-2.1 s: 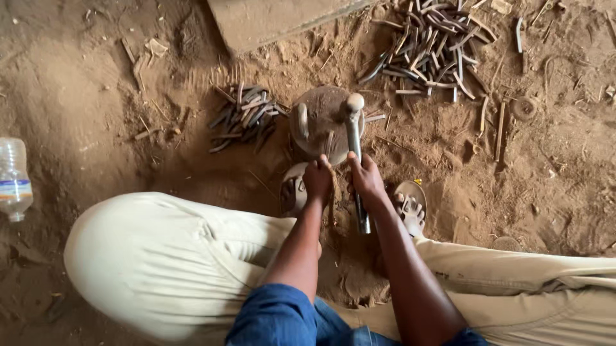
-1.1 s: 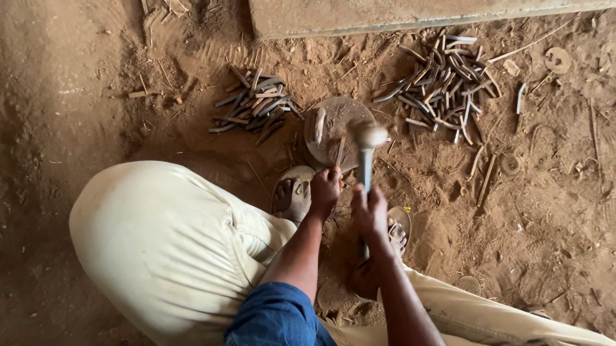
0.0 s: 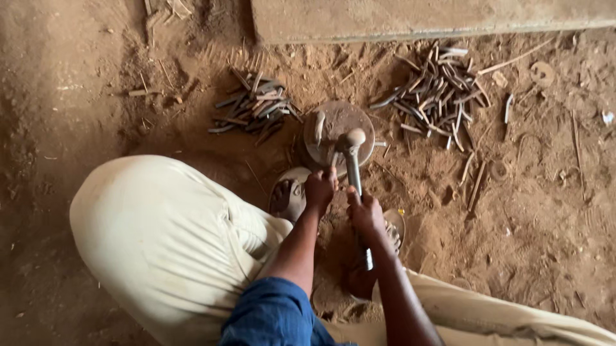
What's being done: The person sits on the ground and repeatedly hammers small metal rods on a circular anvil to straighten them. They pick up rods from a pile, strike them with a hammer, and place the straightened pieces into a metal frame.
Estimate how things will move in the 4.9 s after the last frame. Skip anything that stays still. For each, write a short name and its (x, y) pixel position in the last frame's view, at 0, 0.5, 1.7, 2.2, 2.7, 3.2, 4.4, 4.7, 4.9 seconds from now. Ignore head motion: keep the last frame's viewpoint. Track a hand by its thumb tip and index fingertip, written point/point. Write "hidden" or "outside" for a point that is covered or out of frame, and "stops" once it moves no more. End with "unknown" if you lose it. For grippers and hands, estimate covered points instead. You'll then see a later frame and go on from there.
metal-handled hammer: (353, 178) (383, 180) (365, 177) (363, 184) (367, 182) (367, 182) (386, 179) (379, 191) (376, 175)
left hand: (334, 166)/(335, 182) (334, 169)/(337, 181) (335, 152)/(331, 167) (332, 164)/(327, 172) (327, 167)/(336, 181) (323, 166)/(337, 179) (334, 165)/(335, 179) stops
right hand: (352, 187)/(350, 201) (366, 187)/(361, 195) (359, 187)/(361, 203) (355, 194)/(355, 203) (364, 190)/(358, 205) (365, 190)/(358, 204) (381, 188)/(374, 205) (370, 194)/(363, 208) (368, 190)/(362, 207)

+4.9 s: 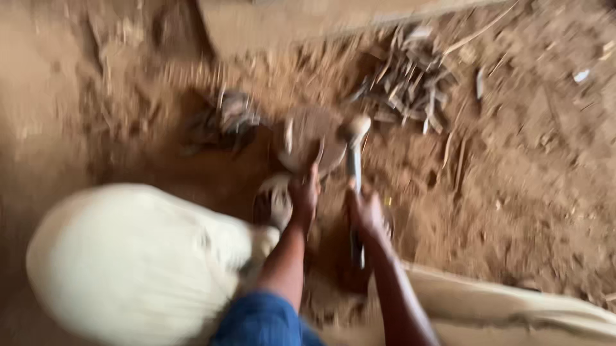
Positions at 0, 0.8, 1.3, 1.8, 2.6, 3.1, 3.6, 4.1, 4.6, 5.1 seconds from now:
metal-handled hammer: (355, 169) (345, 174) (344, 174) (341, 179) (342, 172) (335, 177) (333, 177) (312, 190) (298, 211) (299, 197)
short rusty metal rod: (320, 156) (311, 163) (304, 159) (293, 139) (292, 139) (275, 122) hidden hidden hidden hidden
curved grey metal rod: (357, 93) (357, 93) (357, 93) (357, 93) (357, 93) (357, 93) (357, 93) (357, 93) (340, 110) (357, 86)
left hand: (314, 168)/(316, 182) (302, 168)/(317, 183) (297, 162)/(297, 170) (280, 126)/(272, 132) (282, 129)/(273, 136) (264, 112)/(263, 123) (223, 136)/(223, 146) (332, 98)/(328, 95) (343, 104)/(338, 100) (351, 89)/(350, 83)
right hand: (349, 185)/(347, 203) (344, 183)/(341, 201) (342, 182)/(340, 201) (338, 187)/(334, 201) (334, 180)/(334, 182) (329, 185)/(332, 196) (324, 183)/(326, 195) (303, 195)/(304, 201) (291, 212)/(298, 209) (292, 206)/(296, 205)

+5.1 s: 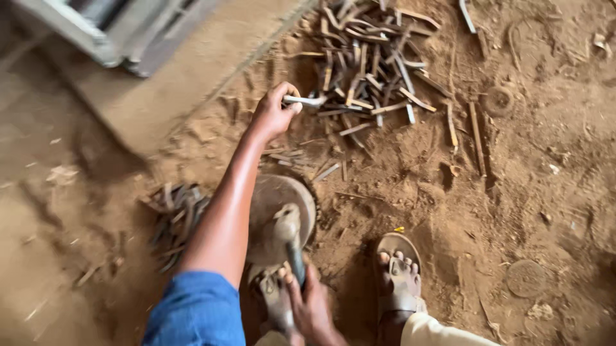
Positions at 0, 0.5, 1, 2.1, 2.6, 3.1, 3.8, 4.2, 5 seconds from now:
metal-handled hammer: (295, 258) (301, 227) (305, 226) (318, 208) (283, 227) (284, 230) (297, 232) (316, 210) (341, 245)
curved grey metal rod: (304, 100) (241, 199) (247, 200) (257, 196) (248, 201) (255, 197) (255, 198) (264, 204) (285, 204)
left hand: (300, 106)/(296, 100) (225, 201)/(223, 201) (228, 195)/(231, 205) (240, 194)/(240, 203) (232, 195)/(233, 207) (239, 193)/(239, 203) (238, 193)/(240, 201) (256, 211)/(253, 213) (283, 220)/(296, 232)
right hand: (290, 276)/(297, 266) (293, 242)/(300, 245) (297, 239)/(304, 242) (309, 233)/(310, 231) (281, 245)/(292, 234) (281, 249)/(285, 243) (292, 245)/(300, 239) (311, 228)/(317, 227) (317, 283)/(319, 253)

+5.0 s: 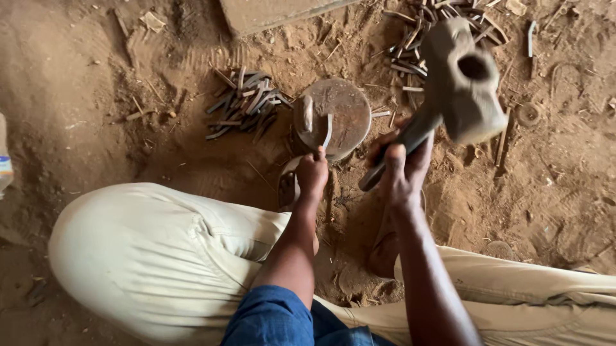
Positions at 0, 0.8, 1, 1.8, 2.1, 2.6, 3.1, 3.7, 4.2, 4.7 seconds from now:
metal-handled hammer: (425, 120) (468, 116) (355, 156) (362, 145) (358, 140) (351, 144) (362, 150) (359, 139) (420, 106) (361, 146)
curved grey metal rod: (327, 135) (335, 135) (331, 143) (328, 131) (329, 131) (331, 134) (325, 126) (313, 109) stops
left hand: (320, 147)/(322, 165) (328, 147)/(329, 160) (326, 148)/(328, 157) (324, 145)/(324, 157) (325, 139)/(322, 154) (326, 143)/(324, 153) (317, 132)/(314, 138) (305, 101)/(296, 106) (303, 103)/(293, 106) (303, 103)/(291, 105)
right hand: (393, 145)/(397, 130) (405, 154)/(397, 151) (355, 154)/(360, 162) (359, 155)/(360, 164) (356, 147)/(355, 158) (349, 154)/(357, 164) (360, 153)/(355, 166) (357, 147)/(352, 157) (388, 136)/(378, 139) (355, 154)/(361, 167)

